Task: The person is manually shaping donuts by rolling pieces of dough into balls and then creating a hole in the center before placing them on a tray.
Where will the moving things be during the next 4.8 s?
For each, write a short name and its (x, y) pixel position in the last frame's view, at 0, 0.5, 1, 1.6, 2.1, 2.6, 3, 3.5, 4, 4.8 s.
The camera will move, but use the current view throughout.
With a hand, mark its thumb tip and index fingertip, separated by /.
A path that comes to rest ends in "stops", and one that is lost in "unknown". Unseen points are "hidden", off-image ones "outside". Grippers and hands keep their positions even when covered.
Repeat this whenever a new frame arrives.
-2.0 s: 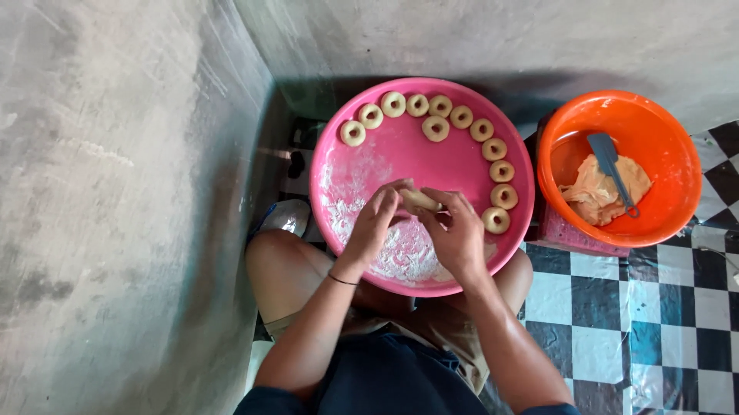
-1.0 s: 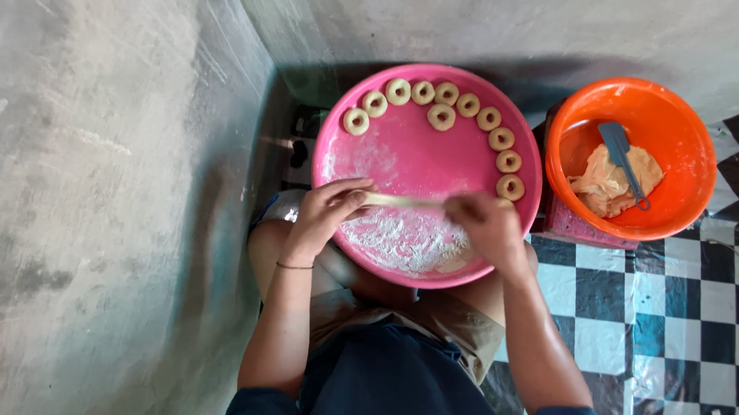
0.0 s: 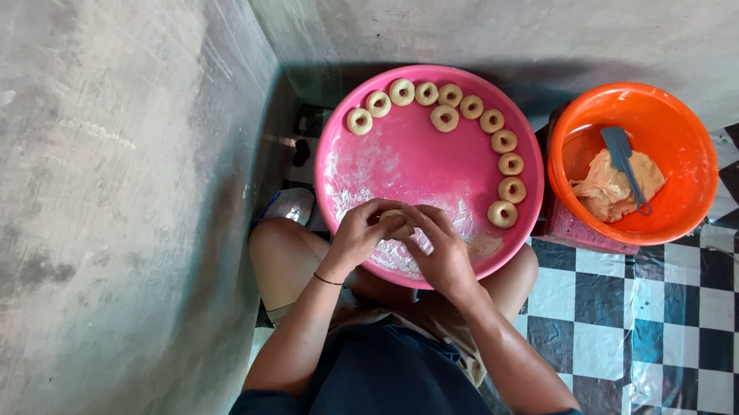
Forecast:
small piece of pale dough: (397, 222) (407, 217) (400, 217) (409, 216) (407, 220) (428, 206) (411, 213) (411, 219) (422, 214) (416, 222)
left hand: (409, 221)/(408, 206) (411, 225)/(407, 204) (388, 207)/(387, 191) (410, 215)/(413, 192) (410, 219)/(409, 206) (392, 211)/(399, 201) (417, 218)/(416, 195) (420, 222)/(419, 210) (396, 221)/(401, 207) (420, 221)/(421, 212)
right hand: (403, 239)/(403, 208) (410, 230)/(411, 207) (421, 242)/(419, 226) (405, 240)/(415, 196) (406, 231)/(410, 208) (448, 209)/(462, 184) (400, 242)/(415, 195) (409, 231)/(411, 204) (448, 215)/(455, 191) (411, 235)/(423, 193)

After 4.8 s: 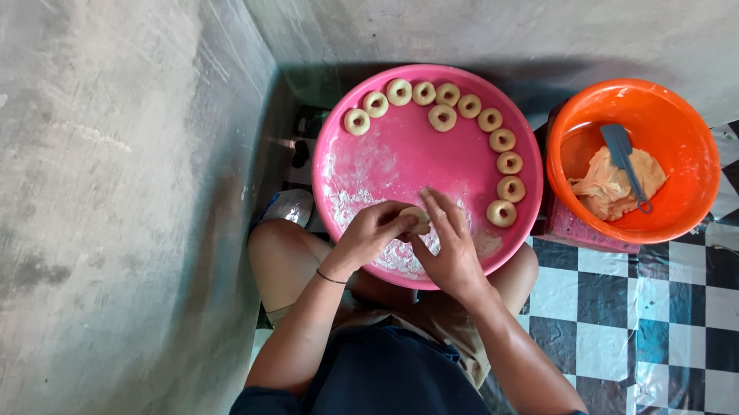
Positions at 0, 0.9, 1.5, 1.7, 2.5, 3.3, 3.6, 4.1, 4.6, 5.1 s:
small piece of pale dough: (415, 220) (392, 210) hidden hidden hidden (406, 241) (402, 242) (403, 233) (404, 225) (405, 218)
left hand: (418, 220)/(420, 210) (392, 188)/(408, 196) (382, 191)/(418, 167) (409, 208)/(429, 188) (394, 197)/(442, 184) (369, 181)/(420, 161) (362, 178)/(413, 156) (393, 188)/(447, 179) (383, 181)/(413, 163) (422, 222)/(418, 211)
right hand: (410, 233)/(421, 191) (385, 245)/(380, 219) (391, 202)/(412, 153) (386, 227)/(393, 181) (382, 247)/(384, 208) (383, 246)/(404, 194) (379, 251)/(404, 194) (382, 247)/(393, 198) (390, 258)/(390, 227) (409, 231)/(412, 203)

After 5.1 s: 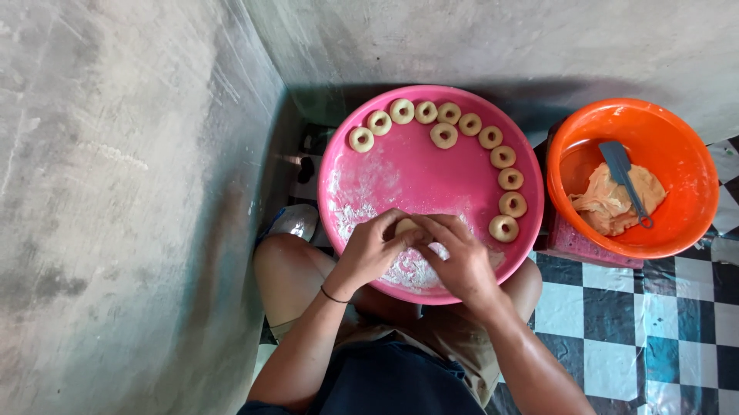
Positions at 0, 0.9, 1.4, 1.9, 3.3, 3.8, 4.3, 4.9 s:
small piece of pale dough: (408, 229) (414, 234) (420, 228) (406, 238) (405, 238) (399, 221) (399, 240) (399, 265)
left hand: (424, 233)/(420, 223) (403, 217)/(419, 208) (414, 229)/(416, 209) (403, 233)/(400, 219) (390, 240)/(394, 224) (404, 223)/(413, 206) (368, 199)/(406, 174) (361, 196)/(412, 170)
right hand: (412, 243)/(414, 216) (418, 229)/(431, 202) (421, 238)/(424, 217) (425, 247)/(422, 234) (431, 253)/(432, 228) (444, 235)/(436, 217) (366, 274)/(368, 224) (367, 278)/(418, 223)

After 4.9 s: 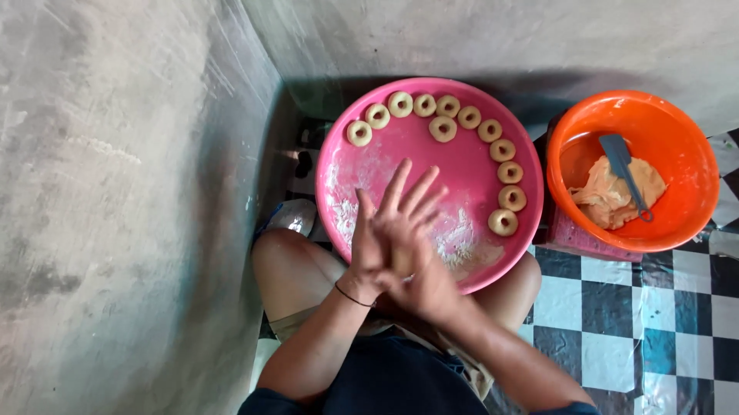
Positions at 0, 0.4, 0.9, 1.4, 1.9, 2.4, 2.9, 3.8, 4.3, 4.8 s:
small piece of pale dough: (401, 258) (417, 239) (423, 235) (428, 232) (425, 227) (415, 223) (421, 224) (419, 228) (423, 231) (434, 212)
left hand: (362, 189)/(413, 162) (381, 199)/(425, 178) (393, 193)/(445, 180) (389, 197)/(423, 175) (419, 225)/(430, 216) (424, 231)/(418, 213) (405, 233)/(403, 220) (425, 228)/(424, 219) (420, 238)/(423, 223) (399, 227)/(406, 212)
right hand: (368, 271)/(420, 216) (398, 254)/(434, 198) (395, 267)/(397, 225) (414, 244)/(439, 199) (413, 243)/(422, 205) (414, 240)/(417, 211) (441, 229)/(441, 217) (420, 241)/(421, 216) (426, 239)/(427, 221) (450, 225)/(464, 195)

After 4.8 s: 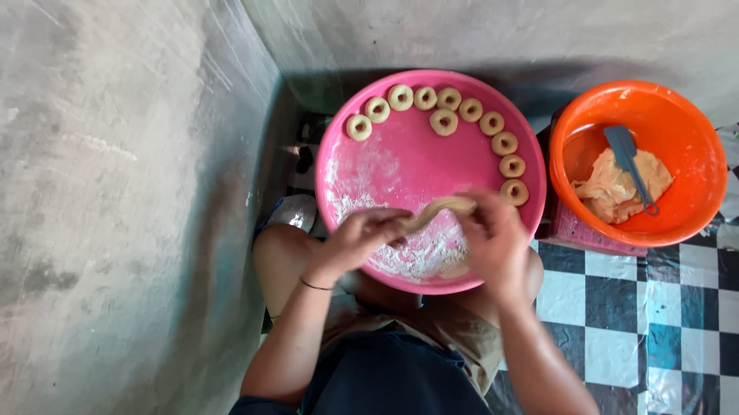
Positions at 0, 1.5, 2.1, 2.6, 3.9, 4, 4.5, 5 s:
small piece of pale dough: (434, 209) (392, 235) (384, 237) hidden (421, 238) (403, 255) (413, 239) hidden
left hand: (398, 224)/(406, 208) (393, 211)/(396, 220) (383, 213)/(399, 190) (369, 199)/(411, 180) (384, 196)/(432, 186) (391, 193)/(437, 185) (378, 187)/(424, 176) (362, 197)/(413, 184)
right hand: (450, 222)/(464, 191) outside/(346, 409) (391, 344)/(381, 343) (386, 256)/(386, 211) (399, 245)/(420, 194) (392, 260)/(399, 208) (386, 240)/(411, 188) (377, 269)/(373, 239)

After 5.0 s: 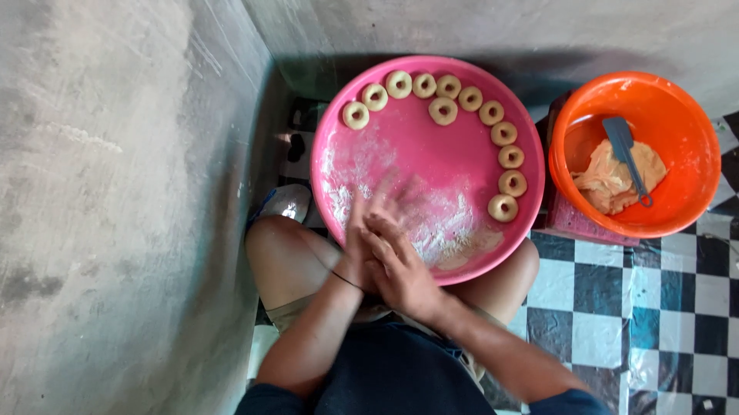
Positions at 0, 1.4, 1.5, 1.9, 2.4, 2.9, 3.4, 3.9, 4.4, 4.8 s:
left hand: (355, 186)/(407, 172) (336, 204)/(314, 185) (337, 202)/(315, 183) (338, 201)/(317, 182) (341, 203)/(318, 184) stops
right hand: (369, 260)/(366, 230) (389, 204)/(391, 169) (380, 223)/(376, 198) (407, 185)/(419, 149) (435, 153)/(428, 145) (420, 160)/(416, 144) (428, 160)/(433, 134) (429, 152)/(439, 144) (414, 152)/(424, 132) (435, 148)/(440, 140)

